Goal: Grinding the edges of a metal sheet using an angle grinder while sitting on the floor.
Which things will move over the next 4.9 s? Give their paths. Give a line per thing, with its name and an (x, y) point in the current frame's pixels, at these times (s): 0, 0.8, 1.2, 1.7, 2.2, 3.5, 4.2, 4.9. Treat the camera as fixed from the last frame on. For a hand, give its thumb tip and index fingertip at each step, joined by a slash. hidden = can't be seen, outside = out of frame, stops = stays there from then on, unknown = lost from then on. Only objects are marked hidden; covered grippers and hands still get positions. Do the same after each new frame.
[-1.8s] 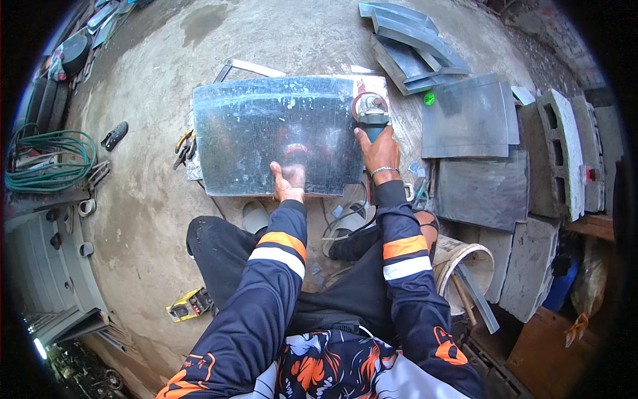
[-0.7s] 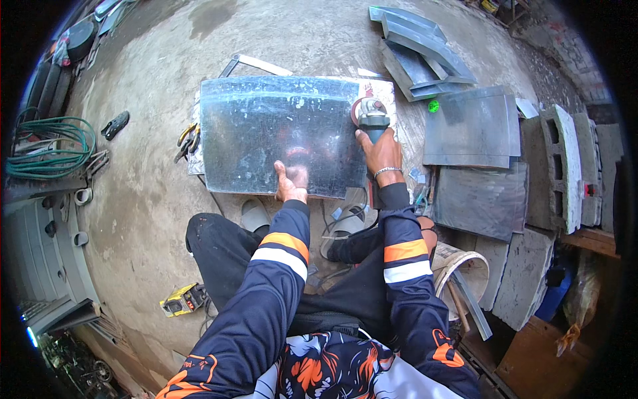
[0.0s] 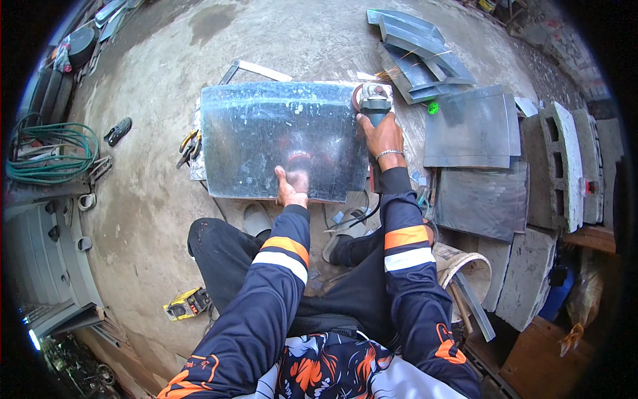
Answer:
notched metal sheet: (284, 141) (286, 142) (288, 146) (289, 143) (308, 79) (293, 165) (299, 169) (306, 167)
angle grinder: (377, 119) (412, 144) (431, 140) (451, 148) (460, 148) (353, 98) (348, 88) (363, 85)
left hand: (278, 167)/(285, 173) (274, 167)/(284, 175) (293, 195)/(292, 202) (278, 192)/(282, 178) (262, 59)/(262, 55) (263, 124)/(250, 129) (273, 124)/(253, 129) (280, 121)/(258, 126)
right hand: (360, 118)/(386, 121) (396, 142)/(415, 149) (420, 132)/(432, 142) (444, 137)/(451, 147) (460, 134)/(458, 149) (336, 96)/(361, 101) (333, 88)/(359, 89) (349, 82)/(372, 87)

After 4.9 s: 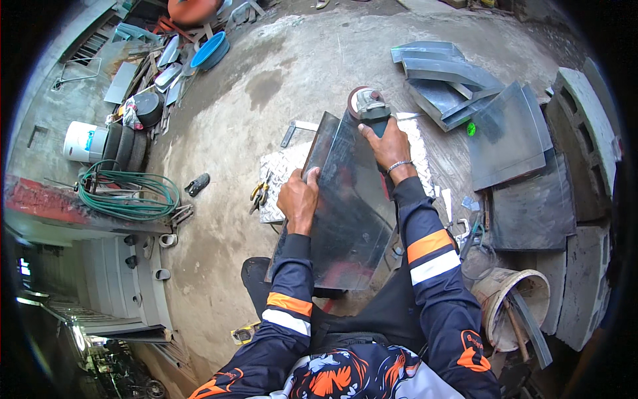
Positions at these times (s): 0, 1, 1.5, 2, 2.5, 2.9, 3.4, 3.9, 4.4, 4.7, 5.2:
notched metal sheet: (344, 204) (324, 164) (315, 164) (322, 162) (326, 153) (326, 157) (329, 161) stops
angle grinder: (377, 127) (418, 119) (394, 133) (402, 133) (426, 147) (424, 146) (435, 144) (441, 147) (440, 147) (435, 150) (435, 146)
left hand: (316, 170)/(302, 176) (311, 142)/(295, 145) (301, 136)/(286, 137) (309, 137)/(293, 141) (313, 132)/(300, 131) (313, 137)/(302, 130) (315, 142)/(305, 139) (317, 148)/(307, 145) (316, 147)/(305, 143) (317, 144)/(306, 139) (319, 145)/(310, 142)
right hand: (362, 128)/(387, 126) (404, 107)/(421, 116) (384, 113)/(395, 126) (400, 103)/(399, 121) (429, 119)/(418, 133) (425, 117)/(413, 136) (431, 111)/(422, 127) (433, 114)/(428, 132) stops

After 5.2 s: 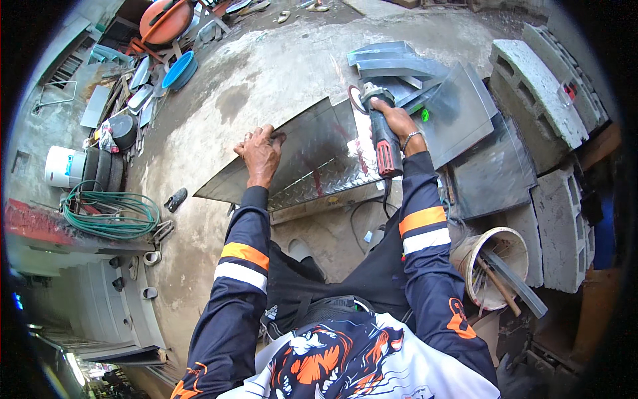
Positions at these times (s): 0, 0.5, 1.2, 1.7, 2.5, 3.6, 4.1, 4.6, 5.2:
angle grinder: (381, 127) (380, 123) (384, 115) (383, 115) (373, 114) (354, 120) (354, 121) (349, 133) (349, 126)
left hand: (282, 139)/(275, 137) (282, 137)/(275, 134) (288, 133)/(280, 129) (287, 133)/(280, 127) (288, 129)/(281, 127) (280, 124)/(271, 119) stops
right hand: (373, 101)/(373, 119) (364, 102)/(379, 114) (362, 103)/(393, 109) (361, 104)/(393, 106) (353, 111)/(383, 107) (338, 123)/(364, 110) (338, 123)/(365, 113) (334, 137)/(360, 124) (333, 127)/(357, 121)

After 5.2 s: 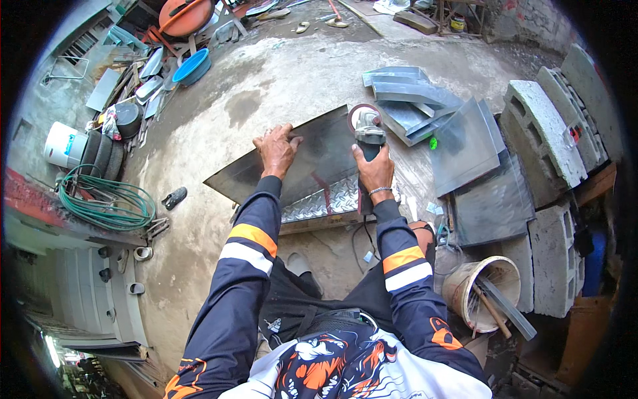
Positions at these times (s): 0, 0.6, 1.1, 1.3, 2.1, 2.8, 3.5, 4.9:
angle grinder: (369, 149) (363, 159) (352, 165) (351, 161) (353, 155) (380, 151) (370, 160) (380, 139)
right hand: (355, 148)/(377, 145) (351, 158)/(371, 157) (342, 158)/(357, 162) (340, 156)/(356, 159) (343, 149)/(356, 151) (368, 141)/(383, 151) (355, 156)/(379, 154) (366, 128)/(384, 136)

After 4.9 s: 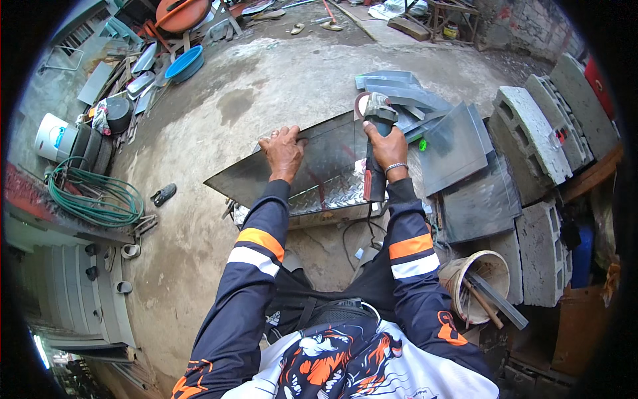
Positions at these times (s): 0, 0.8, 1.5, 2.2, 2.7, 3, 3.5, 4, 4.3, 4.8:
angle grinder: (378, 137) (381, 136) (381, 135) (380, 133) (381, 134) (379, 133) (379, 132) (381, 130) (380, 131) (415, 160)
right hand: (366, 125)/(381, 134) (366, 119)/(388, 131) (367, 117)/(390, 130) (367, 116)/(390, 130) (367, 117)/(388, 131) (366, 115)/(388, 128) (365, 114)/(389, 127) (366, 112)/(388, 125) (367, 114)/(387, 125) (419, 141)/(414, 155)

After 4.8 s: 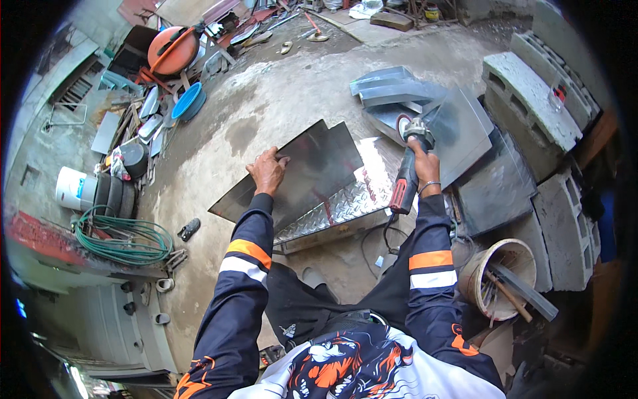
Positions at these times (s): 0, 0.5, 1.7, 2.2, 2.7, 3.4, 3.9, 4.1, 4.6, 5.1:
notched metal sheet: (297, 180) (299, 176) (265, 171) (253, 167) (259, 164) (253, 169) stops
angle grinder: (411, 160) (423, 166) (399, 167) (390, 168) (352, 169) (293, 160) (289, 158) (293, 152) (291, 158) (294, 151)
left hand: (287, 160)/(279, 158) (286, 151)/(275, 151) (234, 204)/(236, 198) (218, 161)/(181, 157) (235, 141)/(225, 136) stops
right hand: (410, 140)/(410, 155) (428, 146)/(423, 158) (403, 145)/(401, 162) (393, 148)/(392, 163) (340, 162)/(352, 161) (277, 163)/(296, 152) (272, 158)/(293, 147) (276, 152)/(294, 144) (275, 158)/(295, 148) (278, 152)/(296, 146)

